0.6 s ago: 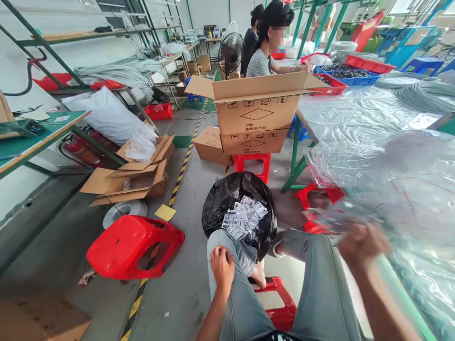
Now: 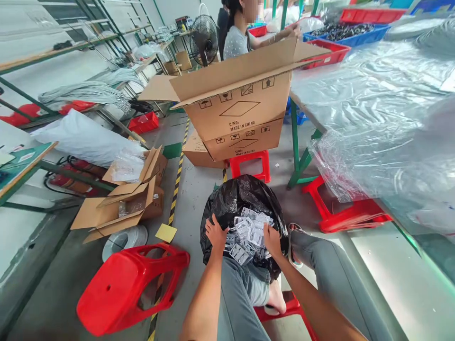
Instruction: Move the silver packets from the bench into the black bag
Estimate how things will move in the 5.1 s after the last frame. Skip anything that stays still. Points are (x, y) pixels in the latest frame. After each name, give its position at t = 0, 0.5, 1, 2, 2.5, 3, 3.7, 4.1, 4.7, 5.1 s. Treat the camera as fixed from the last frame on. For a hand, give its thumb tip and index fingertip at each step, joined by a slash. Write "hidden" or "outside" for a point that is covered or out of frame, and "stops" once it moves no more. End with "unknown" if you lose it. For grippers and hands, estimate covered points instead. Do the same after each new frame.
black plastic bag: (244, 220) (245, 214) (244, 210) (238, 221) (235, 229) (246, 238) (249, 229) stops
bunch of silver packets: (257, 230) (251, 230) (244, 226) (244, 226) (244, 226) hidden hidden hidden hidden hidden
left hand: (224, 228)/(213, 216) (200, 203)/(202, 209) (212, 221)/(208, 219) (212, 248)/(217, 243) (174, 260)/(178, 253) (163, 271)/(170, 261) (294, 282)/(288, 265) outside unknown
right hand: (265, 223)/(265, 235) (250, 229)/(251, 236) unknown

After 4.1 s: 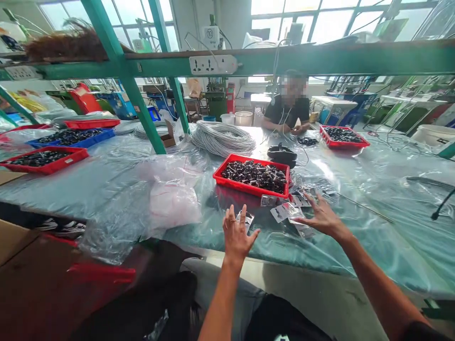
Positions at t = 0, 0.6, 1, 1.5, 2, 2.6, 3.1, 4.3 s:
black plastic bag: (146, 313) (146, 313) (146, 313) (146, 313) (146, 313) (146, 313) outside outside
bunch of silver packets: (291, 214) (298, 216) (301, 221) (323, 218) (262, 209) outside outside outside
left hand: (253, 231)/(243, 210) (298, 229)/(280, 196) (306, 231)/(295, 203) (322, 232)/(311, 196) (258, 227)/(249, 194) outside outside outside
right hand: (295, 216)/(304, 192) (294, 203)/(290, 185) (300, 221)/(293, 198) (314, 214)/(312, 199) (247, 205)/(250, 188) outside outside (122, 293)/(117, 291)

